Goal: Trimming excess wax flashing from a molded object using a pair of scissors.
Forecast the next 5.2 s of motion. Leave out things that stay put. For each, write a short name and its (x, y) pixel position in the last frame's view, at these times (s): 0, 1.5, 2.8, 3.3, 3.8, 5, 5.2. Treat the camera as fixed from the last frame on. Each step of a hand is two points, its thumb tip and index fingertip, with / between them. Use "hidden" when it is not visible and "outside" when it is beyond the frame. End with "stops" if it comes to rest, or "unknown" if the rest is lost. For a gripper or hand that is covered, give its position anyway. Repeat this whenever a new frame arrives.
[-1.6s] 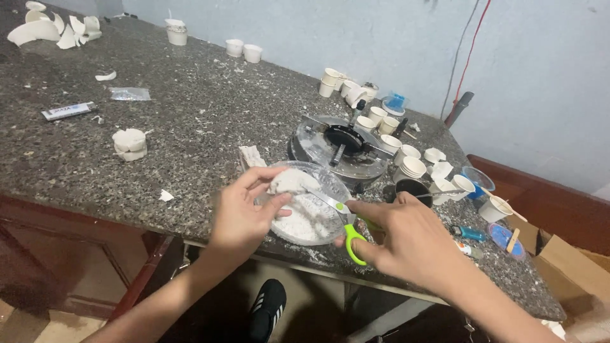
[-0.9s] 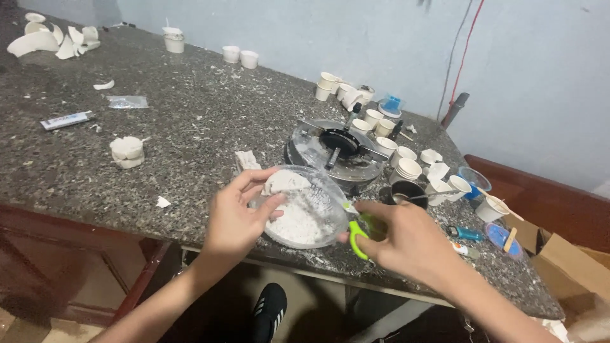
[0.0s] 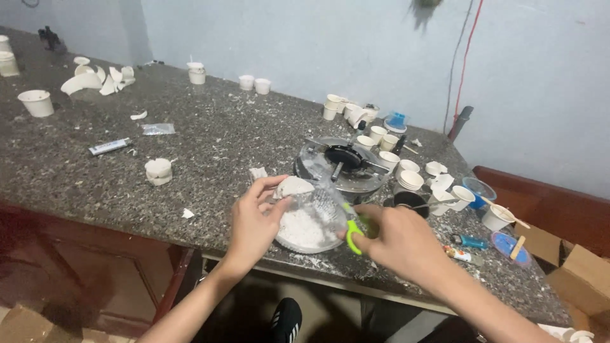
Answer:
green-handled scissors: (346, 210) (337, 211) (336, 208) (327, 213) (336, 215) (341, 216) (341, 213)
left hand: (287, 203)/(283, 179) (296, 203)/(290, 177) (293, 195)/(283, 172) (296, 203)/(291, 178) stops
right hand: (354, 240)/(353, 218) (343, 235)/(341, 205) (343, 241)/(343, 219) (335, 241)/(331, 210) (353, 238)/(346, 215) (364, 239)/(351, 223) (362, 240)/(347, 216)

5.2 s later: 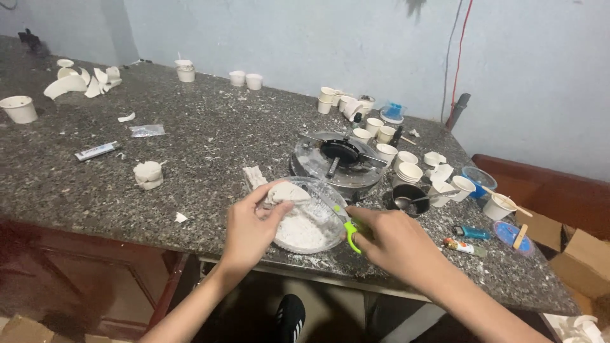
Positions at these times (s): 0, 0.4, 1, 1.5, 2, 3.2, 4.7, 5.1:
green-handled scissors: (339, 211) (332, 219) (334, 216) (335, 215) (334, 220) stops
left hand: (292, 208)/(286, 178) (290, 205)/(283, 176) (287, 206)/(280, 176) (289, 207)/(281, 179) (290, 208)/(287, 179) (292, 215)/(296, 189) (287, 209)/(290, 180) (286, 211)/(290, 183)
right hand: (361, 237)/(345, 213) (332, 247)/(341, 220) (350, 239)/(342, 210) (346, 242)/(345, 212) (345, 246)/(344, 214) (354, 245)/(344, 218) (327, 252)/(339, 215) (330, 254)/(341, 215)

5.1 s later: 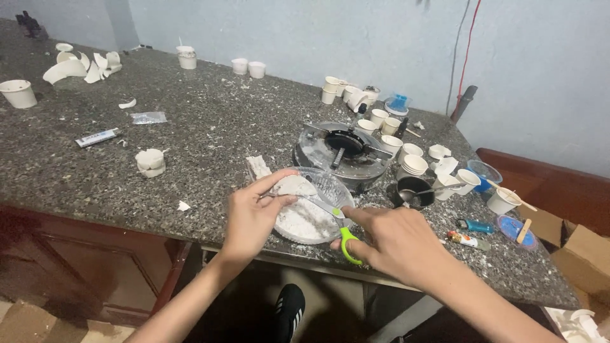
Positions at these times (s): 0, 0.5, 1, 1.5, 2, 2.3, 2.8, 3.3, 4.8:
green-handled scissors: (337, 212) (338, 212) (343, 202) (338, 212) (342, 199) (336, 207) (338, 206) (336, 207) (337, 218)
left hand: (291, 201)/(296, 173) (293, 201)/(294, 171) (297, 203)/(289, 176) (297, 202)/(299, 175) (297, 196)/(287, 171) (303, 202)/(295, 173) (296, 200)/(296, 176) (290, 199)/(296, 175) (289, 205)/(300, 183)
right hand: (335, 245)/(346, 206) (348, 237)/(347, 207) (364, 226)/(355, 203) (354, 241)/(348, 211) (366, 226)/(352, 199) (357, 236)/(350, 210) (359, 227)/(350, 210) (357, 229)/(347, 211) (352, 242)/(348, 217)

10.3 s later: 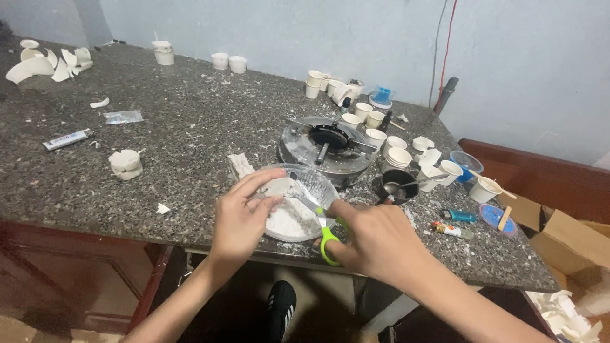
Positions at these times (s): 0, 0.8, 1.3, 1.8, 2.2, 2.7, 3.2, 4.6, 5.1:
left hand: (277, 199)/(285, 173) (272, 190)/(270, 165) (274, 193)/(274, 168) (279, 194)/(275, 168) (271, 191)/(269, 165) (282, 198)/(283, 173) (274, 190)/(268, 166) (278, 193)/(274, 168) (281, 195)/(277, 169)
right hand: (331, 244)/(336, 214) (336, 230)/(334, 213) (341, 228)/(339, 208) (335, 235)/(331, 218) (328, 234)/(329, 205) (340, 232)/(335, 212) (340, 227)/(336, 210) (340, 232)/(330, 210) (335, 243)/(327, 213)

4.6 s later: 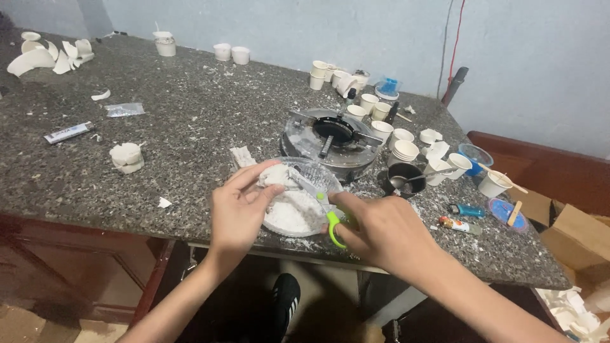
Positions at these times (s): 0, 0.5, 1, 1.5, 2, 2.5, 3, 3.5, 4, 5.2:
green-handled scissors: (321, 198) (321, 206) (322, 201) (321, 205) (319, 202) (318, 208) (322, 193) (318, 198) (317, 185) (310, 202)
white molded wax piece: (276, 176) (279, 177) (279, 180) (281, 180) (280, 179) (286, 175) (284, 167) (288, 176) (289, 163) (282, 179)
left hand: (281, 188)/(276, 162) (284, 190)/(279, 163) (279, 193)/(278, 163) (276, 192)/(283, 163) (278, 190)/(281, 166) (278, 185)/(284, 160) (275, 180)/(279, 151) (275, 185)/(285, 162) (282, 177)/(283, 152) (264, 189)/(281, 165)
right hand: (344, 228)/(334, 206) (339, 240)/(331, 209) (342, 230)/(334, 199) (337, 238)/(336, 209) (339, 227)/(336, 213) (324, 236)/(337, 210) (332, 223)/(335, 193) (338, 224)/(327, 198) (325, 216)/(332, 207) (324, 227)/(316, 223)

